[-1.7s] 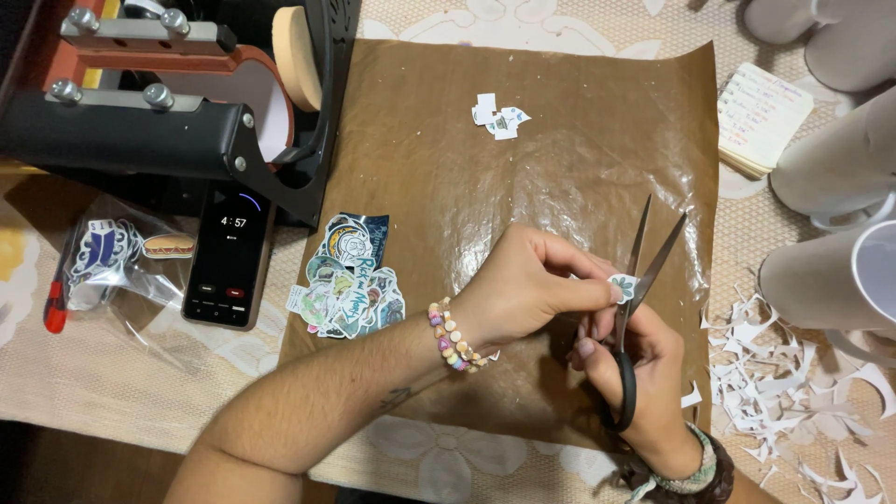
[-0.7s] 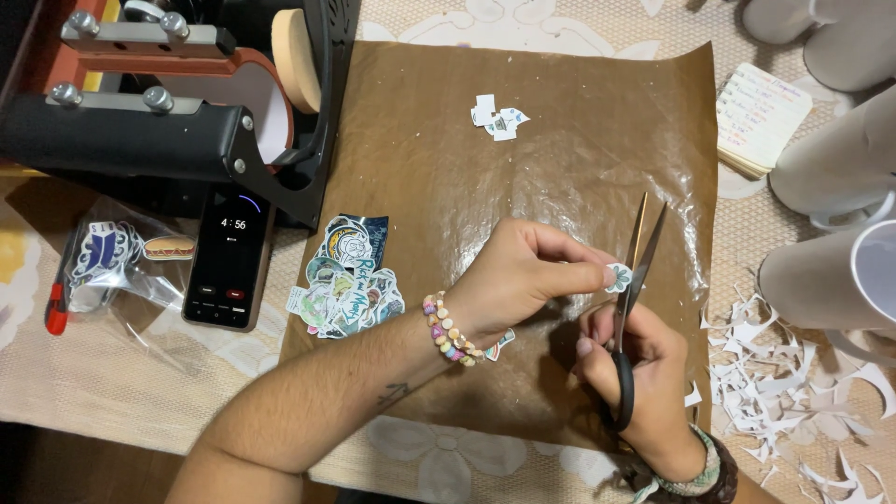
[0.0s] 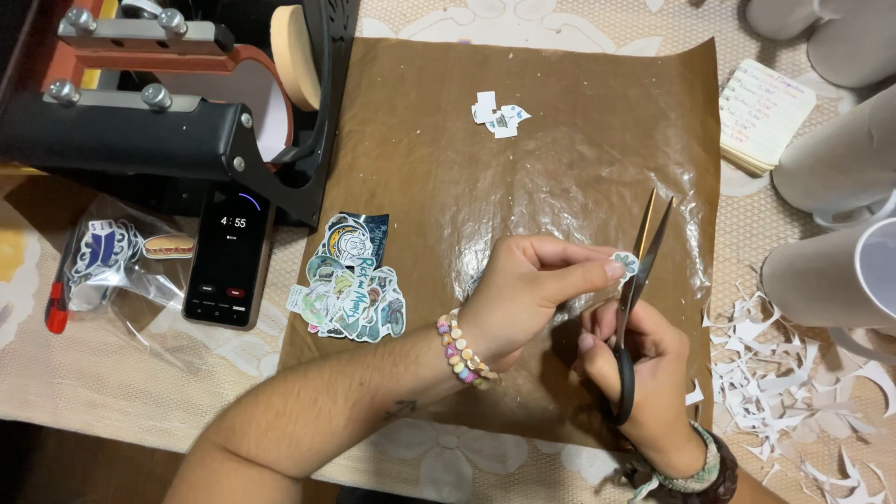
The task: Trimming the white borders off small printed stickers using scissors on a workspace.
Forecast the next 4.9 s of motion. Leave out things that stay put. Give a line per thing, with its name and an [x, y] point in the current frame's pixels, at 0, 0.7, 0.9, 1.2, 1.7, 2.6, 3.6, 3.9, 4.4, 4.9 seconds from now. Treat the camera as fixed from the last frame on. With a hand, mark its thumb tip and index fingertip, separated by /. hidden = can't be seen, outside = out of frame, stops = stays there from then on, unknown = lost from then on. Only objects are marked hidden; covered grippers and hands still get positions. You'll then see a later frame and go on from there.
small teal flower sticker: [626, 265] [620, 284] [615, 285] [608, 285] [623, 285] [628, 276] [619, 277] stops
left hand: [616, 270]/[618, 264] [613, 286]/[608, 301] [608, 289]/[606, 287] [600, 287]/[600, 285] [619, 287]/[611, 298] [621, 282]/[620, 273] [614, 280]/[608, 296] [603, 282]/[601, 282] [601, 285]/[600, 283] [605, 286]/[608, 283]
right hand: [582, 332]/[605, 346] [579, 336]/[602, 348] [576, 341]/[598, 353] [573, 348]/[596, 355] [581, 336]/[603, 348] [585, 333]/[608, 347] [580, 339]/[600, 349] stops

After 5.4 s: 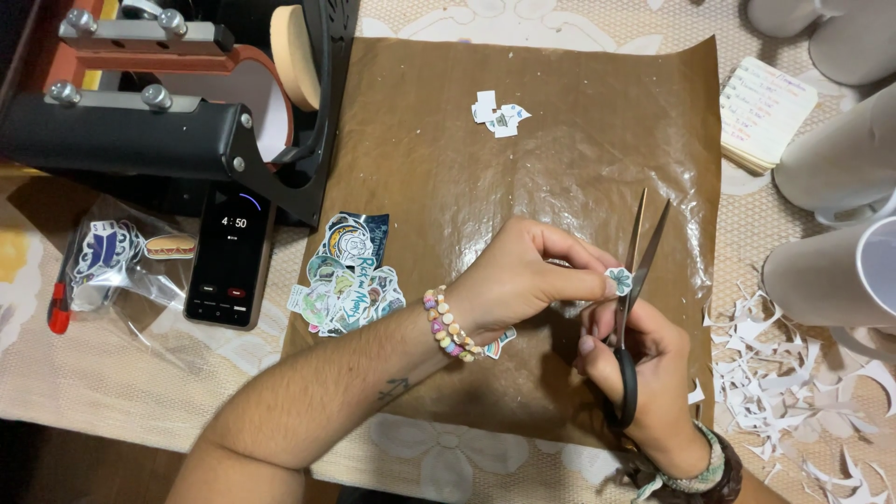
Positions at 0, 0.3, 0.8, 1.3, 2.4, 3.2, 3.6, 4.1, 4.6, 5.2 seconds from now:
black-handled scissors: [623, 311] [625, 309] [623, 307] [621, 306] [611, 313] [610, 315] [618, 313] [654, 305] [764, 290] [788, 313]
left hand: [609, 289]/[610, 291] [617, 281]/[615, 296] [615, 273]/[613, 285] [612, 261]/[610, 264] [607, 266]/[604, 270] [605, 274]/[606, 274] [603, 284]/[608, 289] [614, 277]/[610, 276] [494, 324]/[492, 328] [475, 250]/[456, 262]
right hand: [582, 335]/[602, 347] [583, 333]/[604, 344] [580, 333]/[602, 344] [579, 331]/[601, 346] [574, 341]/[596, 353] [572, 342]/[595, 352] [578, 340]/[602, 350] [605, 327]/[623, 337] [717, 294]/[722, 305] [799, 334]/[803, 241]

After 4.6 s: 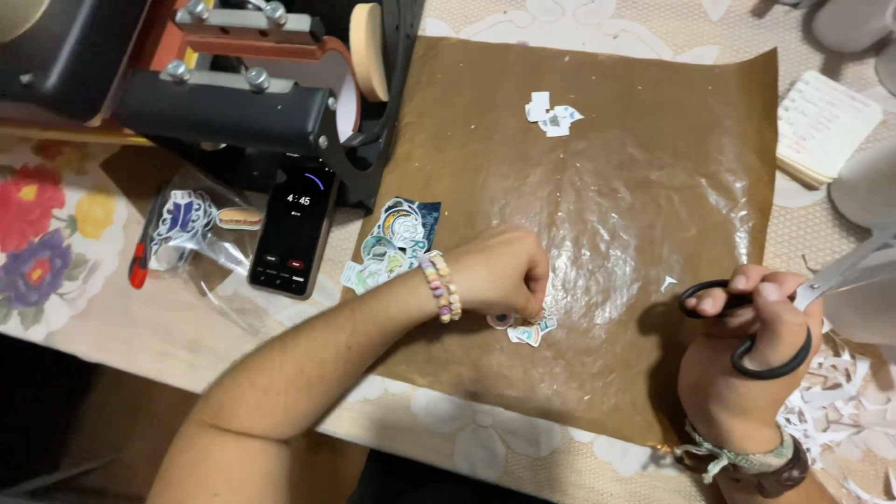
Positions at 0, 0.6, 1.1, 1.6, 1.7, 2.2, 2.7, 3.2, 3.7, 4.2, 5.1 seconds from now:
black-handled scissors: [808, 291] [831, 314] [857, 326] [826, 310] [829, 316] [730, 282] [703, 262] [700, 285] [792, 326] [685, 322] [586, 109]
small square sticker with dark print: [540, 101] [540, 101] hidden hidden hidden [615, 142] [653, 215] [711, 271] [694, 212] [648, 139] [504, 147]
left hand: [530, 309]/[528, 312] [519, 235]/[500, 246] [507, 82]/[519, 97] [529, 108]/[534, 121] [525, 105]/[534, 119] [613, 152]/[618, 142] [630, 229]/[645, 220] [717, 283]/[701, 292] [694, 219]/[688, 212] [626, 170]/[649, 138] [488, 147]/[501, 134]
right hand: [759, 292]/[762, 304] [841, 333]/[851, 246] [831, 336]/[877, 254] [789, 304]/[812, 250] [792, 309]/[824, 255] [688, 278]/[822, 227] [663, 290]/[792, 194] [716, 314]/[790, 230] [745, 367]/[868, 293] [675, 326]/[629, 303] [584, 101]/[535, 133]

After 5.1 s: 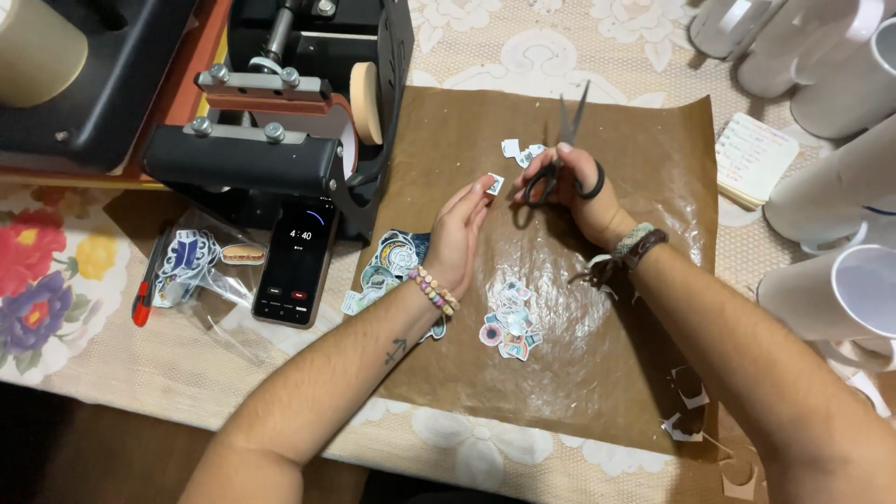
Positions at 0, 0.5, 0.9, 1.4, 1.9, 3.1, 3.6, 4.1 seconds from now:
black-handled scissors: [563, 150] [630, 279] [761, 306] [531, 357] [528, 320] [645, 274] [675, 254] [680, 257]
small square sticker with dark print: [494, 183] [494, 185] [506, 191] [523, 233] [502, 223] [588, 278] [602, 272] [596, 281]
left hand: [481, 184]/[491, 172] [473, 179]/[493, 175] [497, 195]/[506, 181] [482, 211]/[524, 227] [451, 207]/[500, 217] [576, 278]/[579, 272] [593, 279]/[590, 276] [611, 296]/[608, 300]
right hand: [561, 144]/[521, 171] [608, 292]/[589, 319] [716, 322]/[707, 313] [530, 378]/[503, 391] [525, 342]/[494, 346] [591, 286]/[620, 271] [616, 275]/[642, 263] [618, 280]/[648, 273]

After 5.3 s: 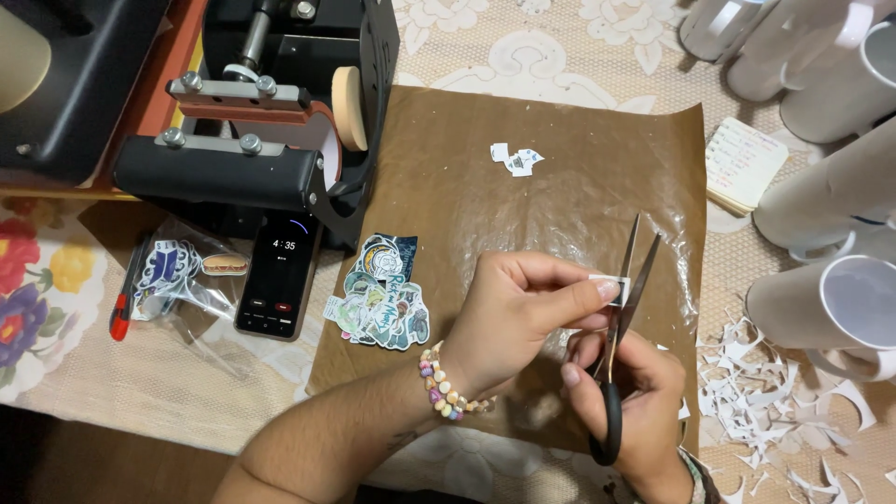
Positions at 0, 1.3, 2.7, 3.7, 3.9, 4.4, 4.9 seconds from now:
black-handled scissors: [615, 333] [638, 342] [680, 358] [650, 346] stops
small square sticker with dark print: [613, 290] [643, 299] [670, 307] [656, 309] [653, 306] stops
left hand: [614, 289]/[616, 295] [644, 302]/[646, 294] [669, 309]/[657, 304] [657, 305]/[653, 322] [656, 303]/[653, 324] [653, 303]/[653, 318] [652, 303]/[653, 314]
right hand: [565, 364]/[581, 377] [590, 371]/[605, 380] [632, 376]/[638, 376] [604, 368]/[615, 377] stops

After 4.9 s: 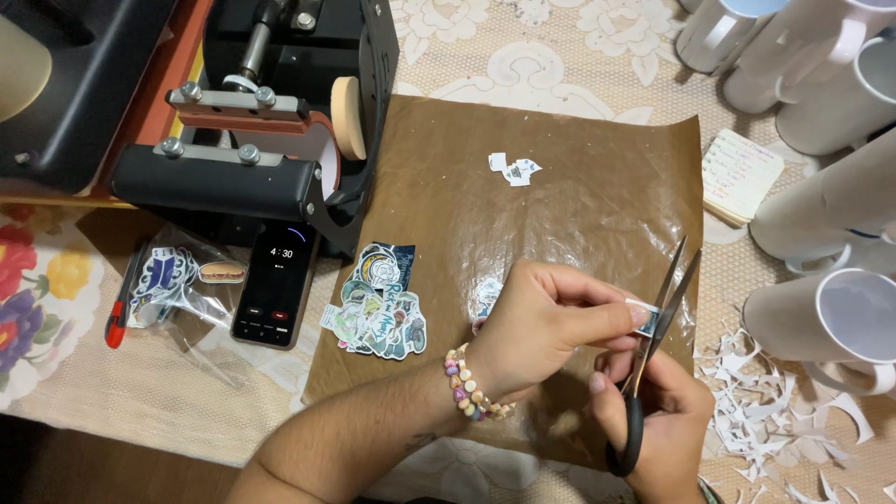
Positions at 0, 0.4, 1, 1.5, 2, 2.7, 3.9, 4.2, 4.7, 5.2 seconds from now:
black-handled scissors: [641, 354] [640, 355] [726, 336] [661, 351] [643, 354] [639, 351] [653, 361] [638, 360] [631, 355] [630, 353]
left hand: [649, 316]/[649, 327] [648, 318]/[647, 320] [649, 328]/[658, 285] [647, 306]/[639, 314] [642, 305]/[640, 300] [636, 305]/[633, 305] [640, 306]/[635, 306] [636, 304]/[644, 290] [637, 305]/[618, 262] [638, 306]/[620, 263]
right hand: [598, 375]/[610, 385] [596, 374]/[609, 386] [652, 335]/[686, 357] [619, 385]/[618, 354] [595, 379]/[606, 379] [593, 379]/[604, 381] [604, 377]/[615, 379] [589, 387]/[606, 389] [587, 380]/[603, 387] [586, 378]/[602, 385]

